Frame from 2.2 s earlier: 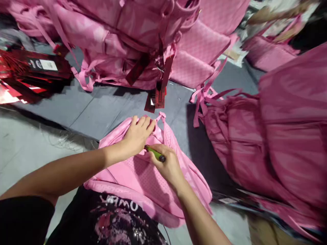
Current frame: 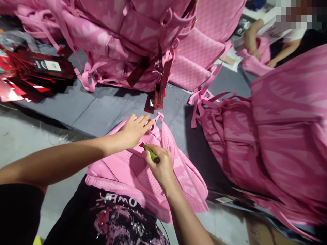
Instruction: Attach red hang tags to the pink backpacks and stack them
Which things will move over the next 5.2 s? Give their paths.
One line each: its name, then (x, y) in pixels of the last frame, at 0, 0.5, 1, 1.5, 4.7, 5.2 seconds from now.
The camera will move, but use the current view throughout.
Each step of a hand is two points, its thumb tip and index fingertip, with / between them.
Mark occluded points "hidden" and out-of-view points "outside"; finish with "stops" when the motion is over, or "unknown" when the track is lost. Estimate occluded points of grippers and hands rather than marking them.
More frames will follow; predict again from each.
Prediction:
green pen-shaped tool: (151, 153) (145, 153) (143, 152) (141, 149) hidden hidden
clear plastic bag of black cards: (18, 44) (18, 44) (18, 44) (18, 44) hidden outside
left hand: (140, 138)/(153, 120) (132, 138)/(154, 119) (127, 135)/(147, 116) (129, 133)/(146, 117) unknown
right hand: (147, 152)/(144, 148) (140, 151)/(138, 145) (139, 152)/(136, 145) (138, 148)/(136, 144) unknown

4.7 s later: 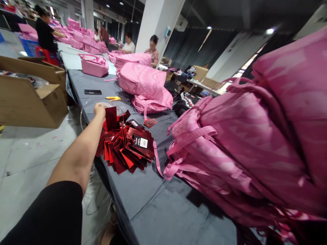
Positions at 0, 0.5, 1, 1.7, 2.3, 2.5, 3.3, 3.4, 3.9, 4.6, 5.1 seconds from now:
clear plastic bag of black cards: hidden (104, 100) hidden outside outside outside outside outside outside stops

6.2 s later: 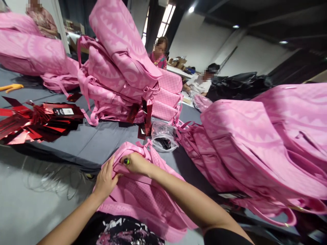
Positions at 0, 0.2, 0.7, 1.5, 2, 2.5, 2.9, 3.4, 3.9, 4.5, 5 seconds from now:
green pen-shaped tool: (127, 161) (128, 161) (137, 162) (127, 167) (129, 163) (131, 161) (131, 160) (130, 163) (128, 167) (146, 173) (161, 178)
left hand: (120, 171)/(114, 156) (119, 170)/(115, 156) (122, 172)/(114, 156) (119, 171)/(123, 167) (118, 172)/(123, 169) (119, 172)/(123, 168) (118, 170)/(119, 158) (116, 170)/(118, 160) (118, 170)/(115, 159) (121, 171)/(113, 154) (131, 174)/(133, 163)
right hand: (124, 166)/(120, 165) (127, 164)/(121, 163) (140, 164)/(136, 163) (124, 167)/(124, 164) (123, 164)/(126, 167) (125, 163)/(127, 167) (125, 161)/(126, 165) (125, 165)/(119, 163) (123, 166)/(123, 166) (150, 171)/(145, 172) (159, 178)/(152, 171)

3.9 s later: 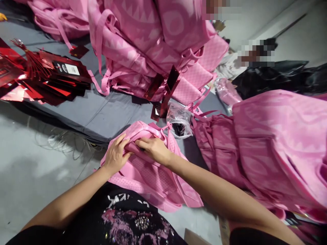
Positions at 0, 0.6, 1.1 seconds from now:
green pen-shaped tool: (143, 149) (160, 158) (175, 165)
left hand: (130, 150)/(129, 139) (133, 150)/(126, 133) (145, 156)/(150, 147)
right hand: (137, 148)/(136, 146) (165, 156)/(159, 156) (173, 165)/(166, 156)

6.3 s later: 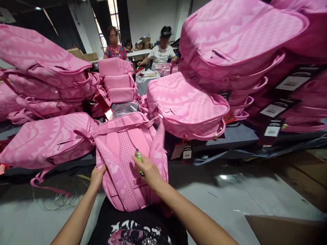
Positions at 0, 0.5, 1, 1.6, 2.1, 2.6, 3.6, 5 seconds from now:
green pen-shaped tool: (139, 162) (165, 164) (156, 148) (160, 147) (162, 147) (164, 147) (160, 140) (159, 142)
pink backpack: (132, 162) (136, 158) (138, 157) (138, 152) (137, 151) (132, 146) (131, 146) (136, 155)
left hand: (107, 162)/(106, 161) (130, 136)/(127, 126) (159, 158)/(161, 160) (146, 140)/(140, 133) (145, 145)/(144, 140) (145, 143)/(145, 145) (145, 143)/(146, 144) (144, 137)/(137, 132)
right hand: (138, 165)/(133, 157) (165, 169)/(161, 158) (155, 153)/(147, 142) (158, 154)/(154, 144) (161, 154)/(158, 141) (156, 144)/(156, 144) (151, 139)/(152, 142) (153, 141)/(149, 131)

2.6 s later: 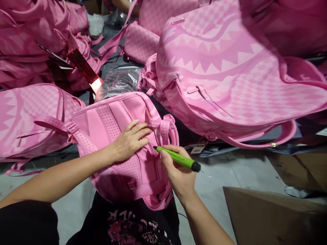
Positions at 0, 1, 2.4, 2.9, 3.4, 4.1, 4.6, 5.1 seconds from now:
green pen-shaped tool: (177, 158) (169, 141) (174, 168) (156, 160) (151, 176) (163, 166) (157, 148) (152, 145)
pink backpack: (125, 148) (124, 145) (129, 180) (148, 192) (146, 192) (143, 180) (148, 165) (146, 159)
left hand: (145, 142)/(145, 143) (144, 141)/(146, 141) (146, 147)/(133, 136) (137, 145)/(135, 145) (130, 132)/(141, 109) (138, 137)/(152, 115) (138, 131)/(148, 110) (141, 131)/(147, 110)
right hand: (162, 152)/(163, 149) (156, 138)/(156, 141) (161, 161)/(157, 149) (154, 156)/(143, 152) (146, 169)/(138, 166) (152, 163)/(151, 149) (149, 148)/(148, 143) (143, 147)/(142, 141)

